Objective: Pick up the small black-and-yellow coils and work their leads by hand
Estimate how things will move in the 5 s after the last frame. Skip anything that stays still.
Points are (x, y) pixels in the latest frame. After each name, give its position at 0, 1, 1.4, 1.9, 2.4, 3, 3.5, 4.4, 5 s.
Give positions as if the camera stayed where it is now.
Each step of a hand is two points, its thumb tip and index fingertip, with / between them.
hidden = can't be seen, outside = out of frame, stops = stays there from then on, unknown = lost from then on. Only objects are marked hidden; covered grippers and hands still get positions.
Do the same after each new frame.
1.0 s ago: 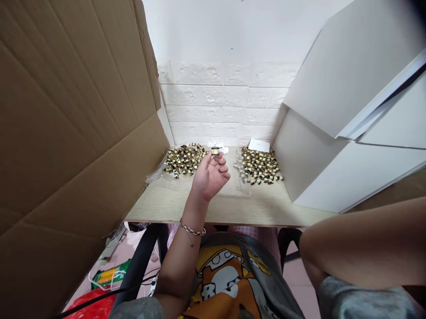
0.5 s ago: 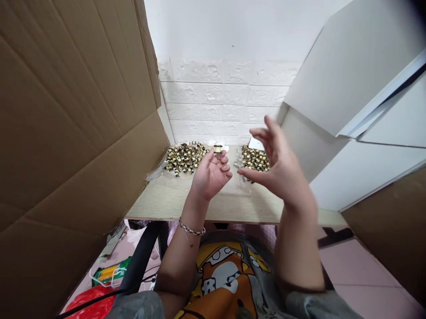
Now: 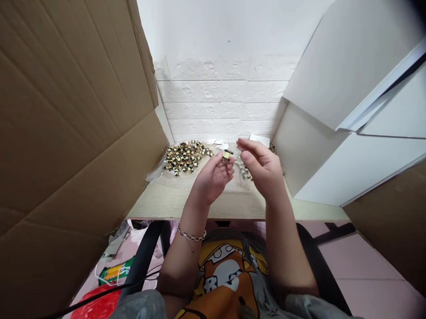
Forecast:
small black-and-yellow coil: (227, 156) (237, 158) (236, 159) (233, 159) (231, 158) (232, 162) (236, 165) (232, 161) (231, 160)
left hand: (221, 152)/(230, 159) (250, 172)/(229, 145) (241, 163)/(230, 152) (240, 161)/(235, 154) (233, 161)/(232, 155) (237, 164)/(235, 160) (240, 168)/(239, 162) (236, 162)/(233, 156) (238, 162)/(232, 156)
right hand: (240, 156)/(239, 140) (247, 145)/(245, 158) (244, 147)/(242, 162) (244, 150)/(240, 157) (235, 159)/(232, 155) (238, 157)/(236, 159) (249, 153)/(246, 155) (239, 158)/(240, 161) (246, 157)/(242, 159)

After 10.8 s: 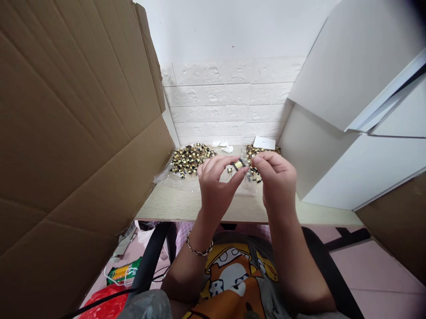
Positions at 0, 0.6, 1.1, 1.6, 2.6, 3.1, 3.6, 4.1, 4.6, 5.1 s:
right hand: (256, 159)/(253, 162) (251, 161)/(247, 163) (251, 161)/(247, 162) (255, 161)/(256, 173) (251, 162)/(251, 172) (246, 165)/(247, 175) (239, 166)/(240, 175) (252, 156)/(244, 156) (248, 161)/(245, 161) (251, 155)/(250, 162)

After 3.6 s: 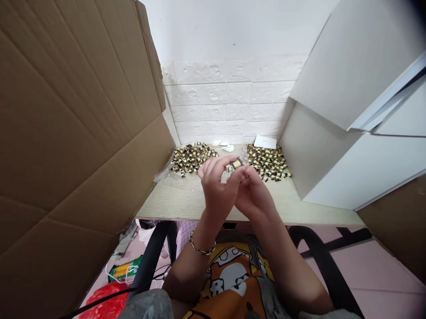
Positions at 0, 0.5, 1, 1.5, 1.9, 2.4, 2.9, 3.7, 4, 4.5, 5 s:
small black-and-yellow coil: (237, 164) (239, 164) (241, 166) (238, 163) (239, 165) (237, 165) (232, 163) (243, 172) (253, 172) (249, 173) (239, 145)
left hand: (243, 166)/(238, 160) (246, 168)/(241, 161) (249, 170)/(243, 163) (246, 168)/(241, 159) (244, 169)/(241, 160) (243, 169)/(240, 161) (239, 167)/(235, 158) (252, 182)/(240, 158) (250, 186)/(250, 164) (252, 182)/(255, 167) (247, 149)/(243, 142)
right hand: (240, 165)/(241, 174) (253, 155)/(245, 155) (249, 160)/(246, 160) (252, 154)/(251, 161) (246, 156)/(249, 164) (238, 161)/(235, 168) (250, 157)/(249, 161) (248, 169)/(241, 168) (257, 163)/(247, 171) (247, 163)/(241, 173) (274, 147)/(254, 145)

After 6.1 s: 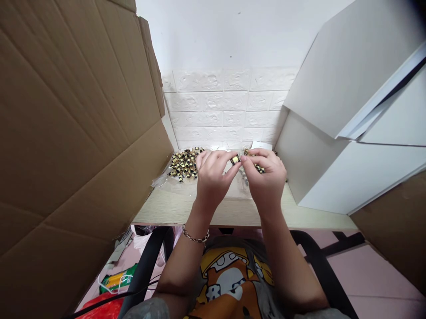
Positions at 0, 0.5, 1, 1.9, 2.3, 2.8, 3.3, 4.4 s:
small black-and-yellow coil: (235, 159) (235, 161) (237, 164) (239, 161) (240, 162) (233, 172) stops
left hand: (240, 162)/(237, 156) (241, 165)/(237, 157) (240, 168)/(239, 162) (239, 164)/(239, 157) (240, 165)/(238, 161) (233, 174)/(231, 174) (237, 175)/(237, 182) (235, 173)/(236, 180)
right hand: (245, 158)/(242, 163) (247, 165)/(243, 165) (250, 166)/(245, 166) (248, 168)/(242, 169) (247, 168)/(243, 168) (239, 175)/(235, 176) (241, 177)/(236, 174) (240, 177)/(238, 178)

